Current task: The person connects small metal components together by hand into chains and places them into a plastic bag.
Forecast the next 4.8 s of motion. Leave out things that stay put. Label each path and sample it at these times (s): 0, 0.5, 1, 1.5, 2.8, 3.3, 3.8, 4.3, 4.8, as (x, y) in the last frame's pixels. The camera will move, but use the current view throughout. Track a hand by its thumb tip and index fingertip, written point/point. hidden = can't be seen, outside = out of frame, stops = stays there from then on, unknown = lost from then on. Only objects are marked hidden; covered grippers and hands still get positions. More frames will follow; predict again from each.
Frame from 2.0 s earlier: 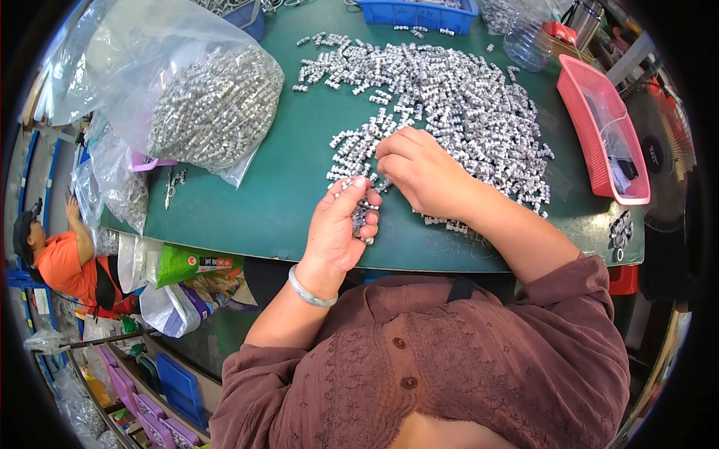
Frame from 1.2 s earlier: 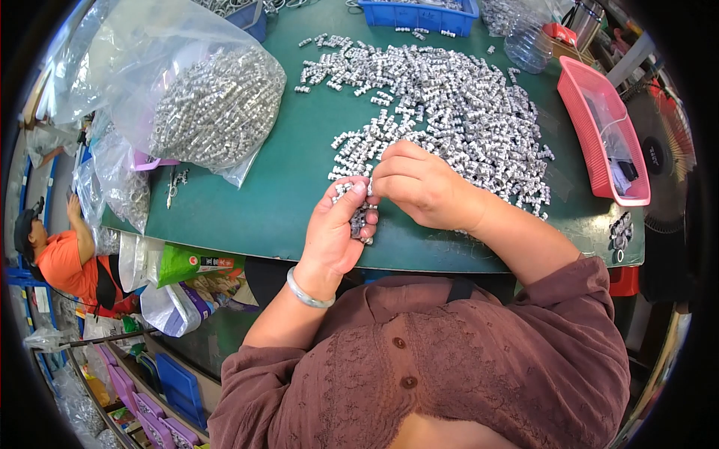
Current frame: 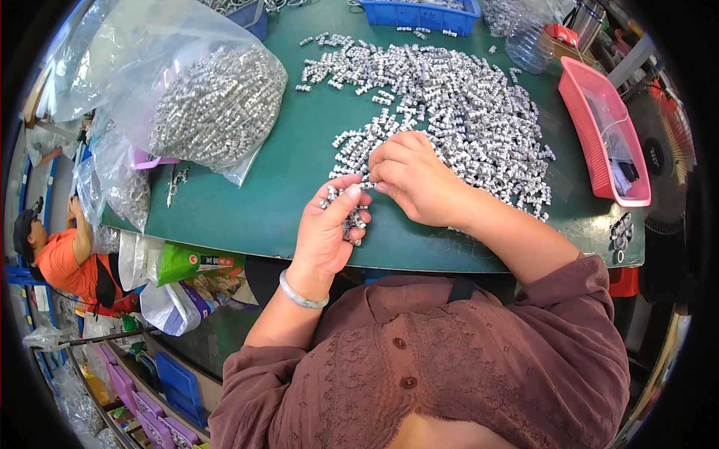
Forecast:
bunch of small silver metal components: (352, 217) (346, 214) (345, 212) (353, 211) (356, 212) (250, 159) hidden hidden hidden
left hand: (350, 186)/(353, 181) (340, 186)/(348, 185) (336, 184)/(343, 185) (342, 178)/(351, 181) (344, 180)/(357, 185) (231, 128)/(247, 134) unknown
right hand: (382, 188)/(379, 179) (390, 182)/(383, 174) (387, 174)/(380, 165) (388, 175)/(376, 167) (390, 196)/(371, 175) (399, 189)/(389, 178) (394, 192)/(385, 183) (396, 182)/(388, 174) (401, 163)/(388, 150)

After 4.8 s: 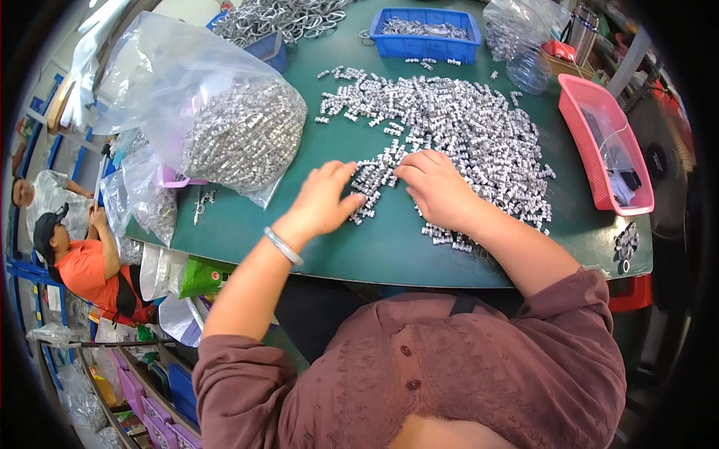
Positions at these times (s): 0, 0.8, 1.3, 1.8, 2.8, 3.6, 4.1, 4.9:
bunch of small silver metal components: hidden hidden (378, 209) (370, 223) (367, 225) (372, 228) (348, 224) (358, 236)
left hand: (357, 198)/(351, 164) (381, 210)/(376, 193) (369, 209)/(376, 200) (356, 203)/(368, 196) (358, 202)/(373, 206) (368, 209)/(376, 207) (333, 214)/(342, 206) (357, 215)/(364, 212)
right hand: (409, 188)/(397, 177) (402, 202)/(399, 194) (405, 205)/(401, 198) (401, 201)/(401, 195) (401, 211)/(401, 204) (398, 217)/(392, 205) (392, 222)/(385, 213) (386, 227)/(385, 215)

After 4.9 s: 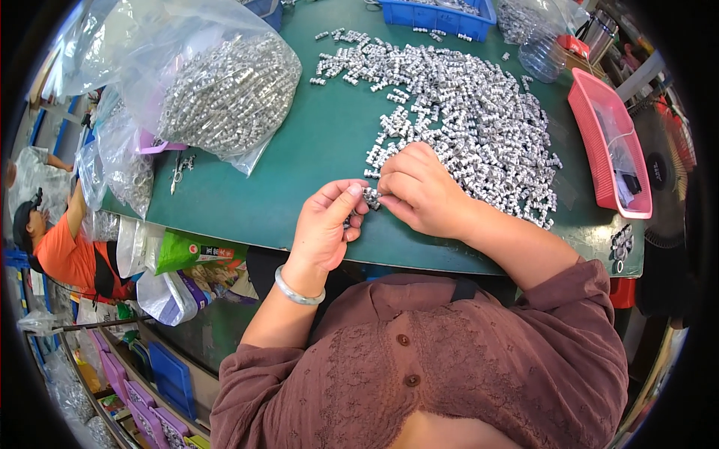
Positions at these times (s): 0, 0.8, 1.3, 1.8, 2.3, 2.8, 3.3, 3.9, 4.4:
bunch of small silver metal components: (354, 210) (345, 208) (347, 219) (341, 213) (342, 221) (345, 216) (352, 225) (345, 220) (320, 222)
left hand: (354, 186)/(361, 184) (335, 185)/(348, 185) (347, 192)/(356, 181) (333, 186)/(347, 187) (344, 191)/(349, 183) (342, 191)/(354, 189) (345, 187)/(360, 194) (339, 196)/(351, 188) (310, 203)/(321, 193)
right hand: (386, 202)/(387, 188) (384, 206)/(387, 197) (387, 201)/(385, 191) (386, 203)/(381, 191) (388, 193)/(387, 186) (391, 188)/(385, 174) (393, 185)/(386, 179) (383, 204)/(372, 181) (363, 214)/(364, 197)

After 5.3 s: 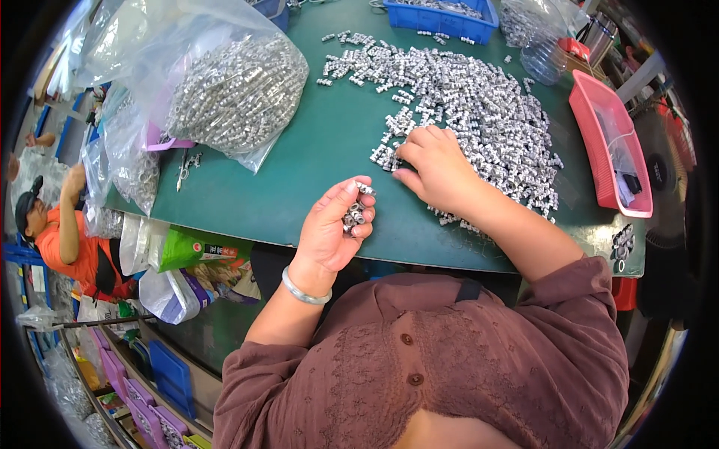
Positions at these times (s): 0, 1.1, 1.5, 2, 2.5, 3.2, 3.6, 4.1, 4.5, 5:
right hand: (400, 170)/(405, 163) (401, 176)/(398, 165) (393, 182)/(387, 165) (405, 179)/(397, 168) (400, 171)/(402, 166) (400, 169)/(391, 158) (410, 170)/(399, 163) (412, 179)/(408, 174) (398, 177)/(390, 170) (398, 172)/(394, 158)

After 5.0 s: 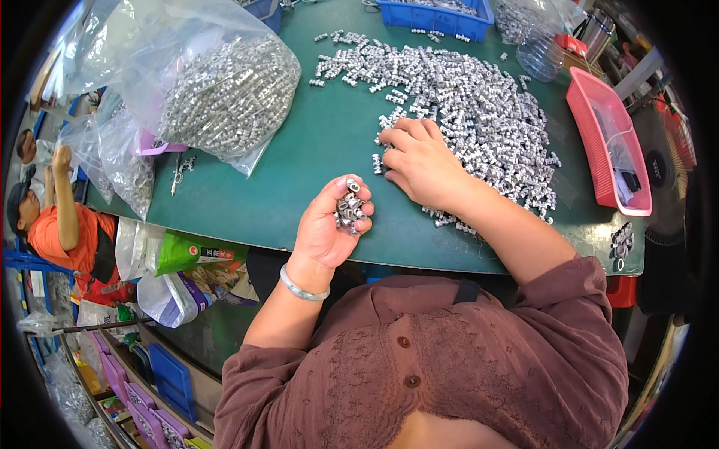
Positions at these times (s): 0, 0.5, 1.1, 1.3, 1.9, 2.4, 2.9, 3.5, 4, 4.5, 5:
bunch of small silver metal components: (349, 208) (352, 209) (358, 207) (352, 208) (350, 209) (350, 209) (365, 214) (349, 208) (367, 211) (371, 207) (344, 205)
left hand: (341, 180)/(353, 182) (338, 177)/(353, 179) (346, 181)/(357, 176) (337, 183)/(350, 180) (335, 184)/(350, 181) (335, 182)/(355, 179) (360, 185)/(368, 182) (334, 181)/(351, 173) (370, 182)/(374, 179) (369, 175)/(378, 179) (335, 176)/(350, 181)
right hand: (392, 173)/(389, 159) (392, 171)/(384, 159) (403, 162)/(402, 149) (405, 164)/(402, 156) (391, 170)/(394, 152) (392, 179)/(384, 157) (385, 195)/(372, 167) (408, 174)/(408, 163) (401, 180)/(390, 157) (397, 195)/(381, 159) (416, 180)/(412, 165)

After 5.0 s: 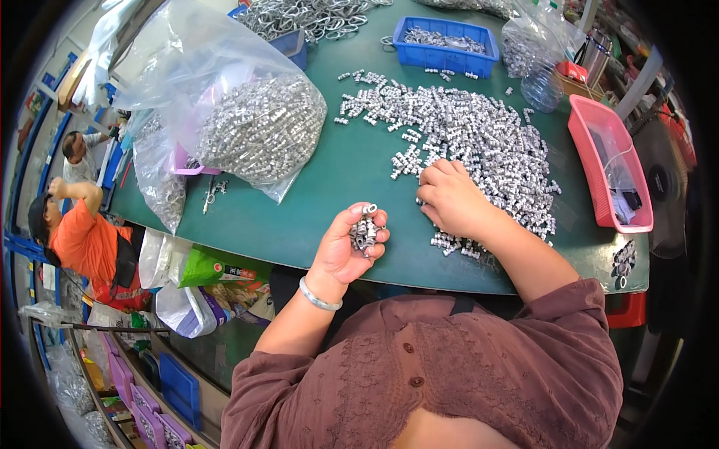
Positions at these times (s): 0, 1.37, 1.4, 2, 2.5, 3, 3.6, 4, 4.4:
bunch of small silver metal components: (364, 231) (388, 231) (389, 231) (358, 219) (283, 189) (118, 61) hidden hidden hidden
left hand: (357, 206)/(370, 211) (383, 206)/(392, 208) (382, 206)/(390, 207) (348, 198)/(360, 199) (272, 168)/(277, 157) (122, 33)/(121, 38) (225, 61)/(228, 68) (182, 12)/(185, 7) (381, 155)/(387, 135)
right hand: (428, 210)/(424, 197) (407, 223)/(401, 193) (408, 225)/(400, 192) (423, 197)/(417, 174) (424, 209)/(420, 181) (423, 207)/(420, 181) (427, 205)/(423, 179) (429, 204)/(426, 175) (425, 204)/(418, 182)

